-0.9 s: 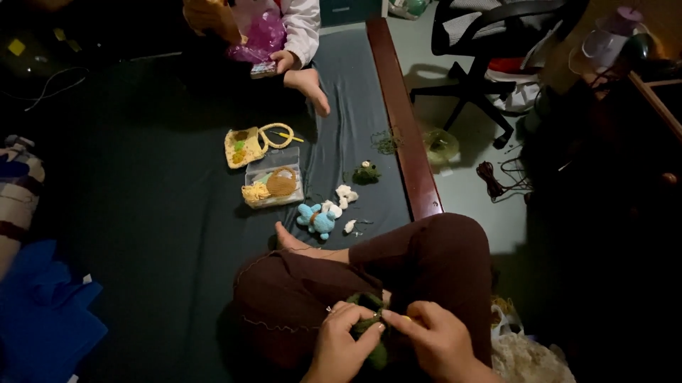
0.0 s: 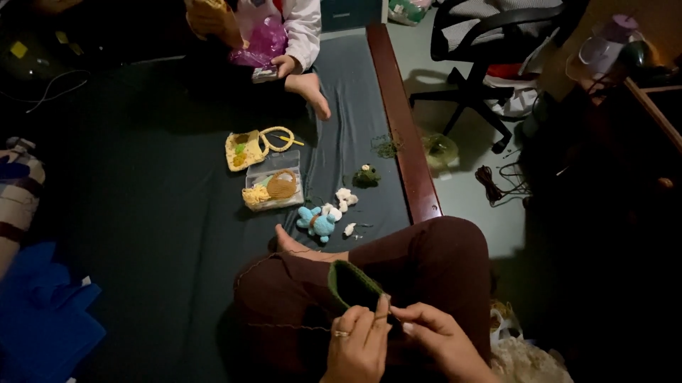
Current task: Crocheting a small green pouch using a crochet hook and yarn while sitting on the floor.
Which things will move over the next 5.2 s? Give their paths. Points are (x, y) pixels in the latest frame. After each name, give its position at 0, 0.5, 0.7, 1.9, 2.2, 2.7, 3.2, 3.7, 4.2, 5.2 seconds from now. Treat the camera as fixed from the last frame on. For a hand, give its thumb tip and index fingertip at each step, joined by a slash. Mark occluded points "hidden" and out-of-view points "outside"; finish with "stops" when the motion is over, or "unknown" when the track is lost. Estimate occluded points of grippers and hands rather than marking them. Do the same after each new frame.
green crocheted pouch: (358, 292) (371, 355) (369, 360) (380, 352) (372, 345) (376, 320) (377, 330) (377, 303) (373, 355) (384, 344)
metal crochet hook: (393, 311) (392, 327) (393, 333) (391, 343) (388, 347) (389, 315) (395, 332) (393, 320) (393, 333) (397, 341)
left hand: (387, 327)/(387, 299) (386, 346)/(379, 340) (384, 353)/(379, 349) (376, 358)/(380, 357) (378, 357)/(375, 357) (385, 330)/(382, 325) (382, 342)/(381, 338) (392, 339)/(386, 307) (385, 351)/(380, 347) (378, 359)/(379, 355)
right hand: (410, 331)/(394, 316) (409, 335)/(402, 323) (412, 337)/(402, 327) (422, 349)/(395, 342) (421, 355)/(394, 344) (412, 334)/(394, 315) (426, 349)/(393, 326) (411, 338)/(395, 320) (414, 340)/(404, 330) (422, 348)/(398, 343)

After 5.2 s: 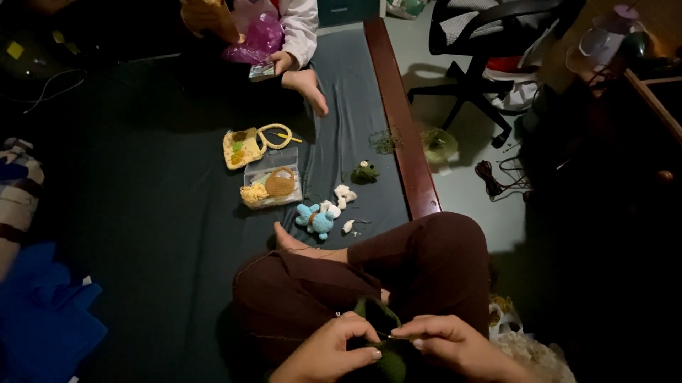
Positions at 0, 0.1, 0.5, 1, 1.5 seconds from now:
green crocheted pouch: (382, 340) (371, 334) (367, 332) (351, 294) (384, 344)
metal crochet hook: (395, 337) (389, 340) (384, 339) (387, 313) (394, 320)
left hand: (376, 356)/(377, 351) (375, 352)/(375, 352) (372, 347)/(371, 349) (385, 329)/(385, 321) (381, 338)/(380, 337)
right hand: (420, 344)/(396, 339) (420, 347)/(393, 341) (420, 351)/(392, 338) (413, 339)/(390, 317) (411, 333)/(393, 315)

